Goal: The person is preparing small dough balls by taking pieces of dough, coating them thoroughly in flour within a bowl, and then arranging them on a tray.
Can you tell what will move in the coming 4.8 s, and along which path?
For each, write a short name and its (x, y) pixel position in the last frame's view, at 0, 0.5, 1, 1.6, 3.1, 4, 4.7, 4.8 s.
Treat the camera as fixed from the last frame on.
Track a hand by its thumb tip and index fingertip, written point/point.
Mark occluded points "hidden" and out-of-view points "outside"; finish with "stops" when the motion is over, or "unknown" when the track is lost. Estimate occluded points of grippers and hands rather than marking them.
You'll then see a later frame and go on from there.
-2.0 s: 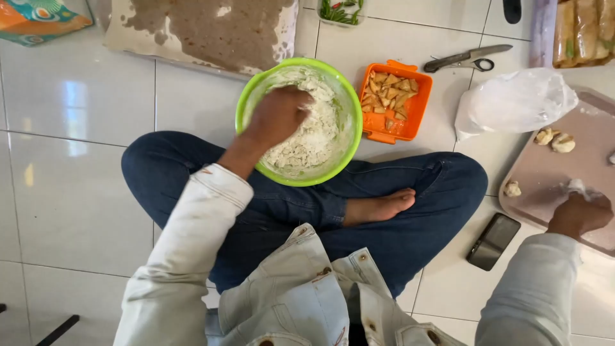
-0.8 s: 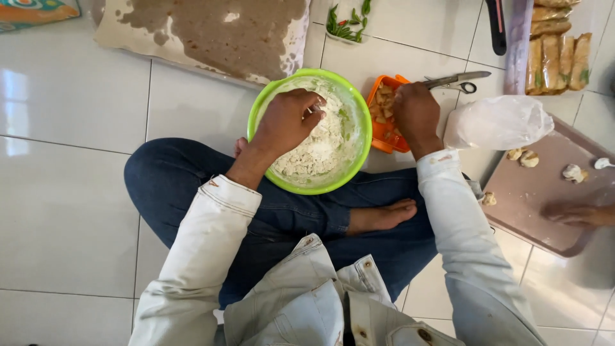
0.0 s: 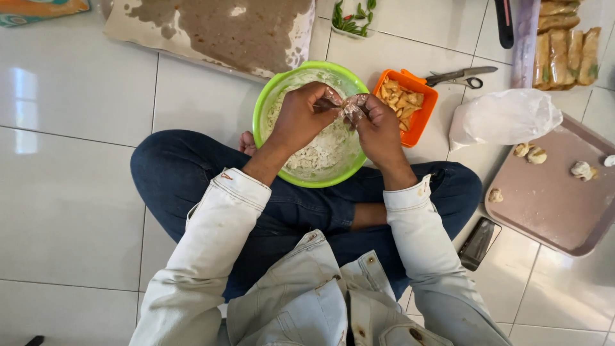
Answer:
dough-wrapped tofu piece: (343, 109) (342, 108) (338, 102) (317, 85) (345, 105) (336, 101) (341, 107) (341, 105)
left hand: (338, 110)/(338, 100) (336, 107)/(336, 97) (333, 104)/(344, 86) (316, 91)/(327, 78) (333, 101)/(339, 94) (333, 102)/(331, 91) (339, 112)/(336, 100) (340, 109)/(338, 97)
right hand: (352, 109)/(347, 106) (347, 111)/(346, 108) (345, 111)/(345, 101) (325, 130)/(329, 111) (345, 110)/(350, 100) (349, 110)/(346, 100) (344, 114)/(347, 101) (345, 114)/(347, 96)

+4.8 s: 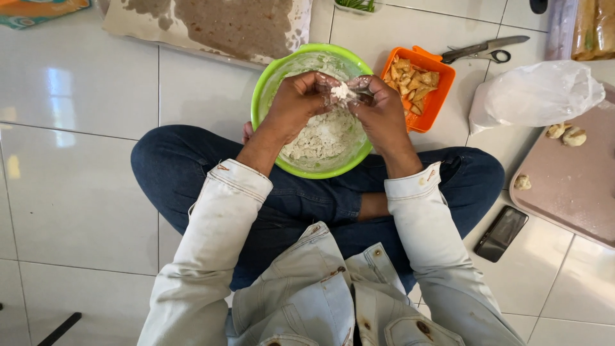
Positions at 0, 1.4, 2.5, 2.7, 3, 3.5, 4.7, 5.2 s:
dough-wrapped tofu piece: (340, 92) (300, 87) (307, 91) (300, 86) (303, 82) (308, 90) (354, 101) (599, 165)
left hand: (339, 96)/(337, 83) (313, 87)/(316, 76) (316, 89)/(318, 77) (312, 84)/(312, 74) (313, 86)/(314, 69) (311, 94)/(323, 69) (343, 105)/(347, 89) (316, 86)/(315, 69)
right hand: (345, 101)/(346, 82) (332, 103)/(338, 97) (328, 105)/(335, 111) (330, 112)/(325, 103) (328, 114)/(338, 73) (333, 98)/(325, 92) (355, 101)/(351, 87) (580, 160)/(597, 163)

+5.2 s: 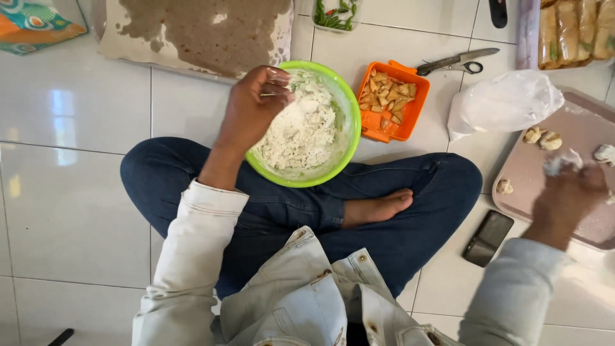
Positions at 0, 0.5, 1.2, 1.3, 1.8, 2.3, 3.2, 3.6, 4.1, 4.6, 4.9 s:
dough-wrapped tofu piece: (559, 164) (571, 181) (543, 183) stops
dough-wrapped tofu piece: hidden hidden hidden hidden (379, 89) (316, 107) (313, 103) (317, 101) (312, 99) (296, 85) (302, 91)
left hand: (292, 98)/(290, 83) (284, 101)/(288, 92) (298, 113)/(301, 102) (299, 111)/(302, 101) (305, 111)/(309, 102) (308, 106)/(313, 93) (312, 115)/(310, 94) (313, 114)/(315, 102) (309, 100)/(313, 82) (293, 89)/(302, 76) (299, 93)/(301, 81)
right hand: (554, 162)/(568, 164) (578, 184)/(586, 181) (376, 105)/(379, 102) (372, 105)/(378, 101) (379, 89)/(382, 86) (326, 107)/(325, 100) (321, 110)/(322, 100) (325, 105)/(323, 97) (327, 106)/(322, 98) (316, 124)/(315, 109) (319, 110)/(324, 91)

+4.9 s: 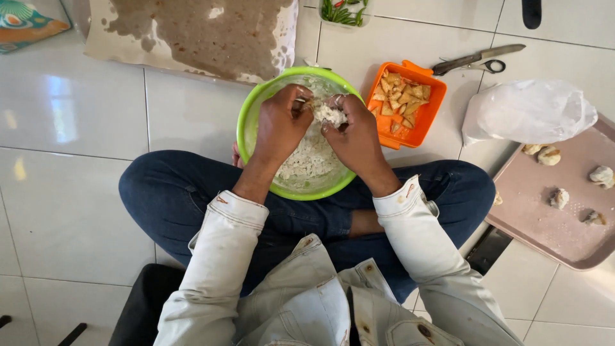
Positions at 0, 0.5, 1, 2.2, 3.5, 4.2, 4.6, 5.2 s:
dough-wrapped tofu piece: (309, 104) (316, 107) (318, 106) (321, 111) (307, 112) (303, 114) (277, 107) (306, 123)
left hand: (306, 105)/(308, 92) (312, 108)/(315, 94) (307, 111)/(315, 91) (321, 118)/(321, 101) (319, 125)/(317, 100) (307, 124)/(306, 111) (287, 115)/(284, 99) (310, 134)/(312, 116)
right hand: (327, 124)/(332, 104) (327, 119)/(332, 107) (322, 123)/(324, 113) (333, 116)/(335, 110) (325, 123)/(319, 115) (339, 114)/(341, 111) (323, 135)/(321, 130) (328, 125)/(323, 116)

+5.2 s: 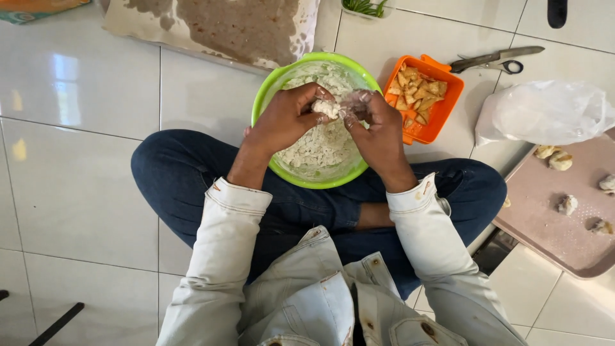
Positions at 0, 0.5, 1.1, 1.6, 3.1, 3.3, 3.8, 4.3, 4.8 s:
dough-wrapped tofu piece: (326, 108) (333, 106) (338, 112) (342, 107) (585, 211) (582, 214) (567, 227) stops
golden fried tofu piece: hidden hidden hidden hidden hidden hidden hidden (429, 82) (346, 108)
left hand: (328, 119)/(332, 101) (334, 111)/(331, 91) (338, 122)/(334, 108) (340, 114)/(338, 90) (326, 100)/(323, 82) (328, 101)/(325, 85) (320, 96)/(318, 82) (329, 102)/(335, 87) (345, 118)/(346, 104)
right hand: (347, 112)/(344, 102) (341, 117)/(346, 105) (340, 123)/(347, 115) (346, 117)/(356, 99) (583, 223)/(588, 220) (609, 178)/outside (436, 92)/(443, 89) (437, 89)/(436, 79) (358, 116)/(359, 102)

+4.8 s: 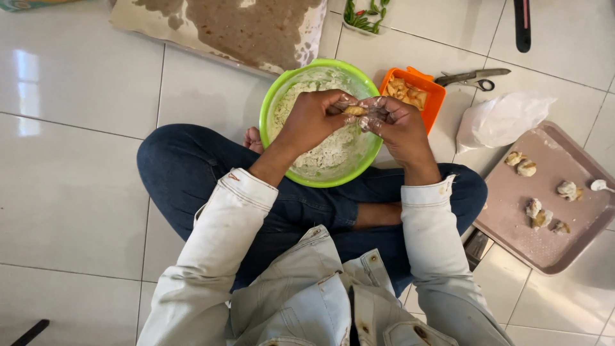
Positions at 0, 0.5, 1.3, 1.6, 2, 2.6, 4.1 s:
golden fried tofu piece: (354, 111) (353, 107) (321, 88) (327, 94) (336, 98) (342, 99) (343, 104)
left hand: (353, 119)/(355, 106) (344, 116)/(347, 108) (324, 93)/(330, 89) (328, 98)/(327, 85) (336, 101)/(328, 98) (342, 100)/(341, 95) (345, 104)/(342, 92)
right hand: (364, 118)/(364, 106) (357, 112)/(356, 103) (328, 129)/(330, 118) (346, 115)/(351, 95) (349, 110)/(361, 95) (354, 109)/(368, 99) (350, 115)/(349, 106)

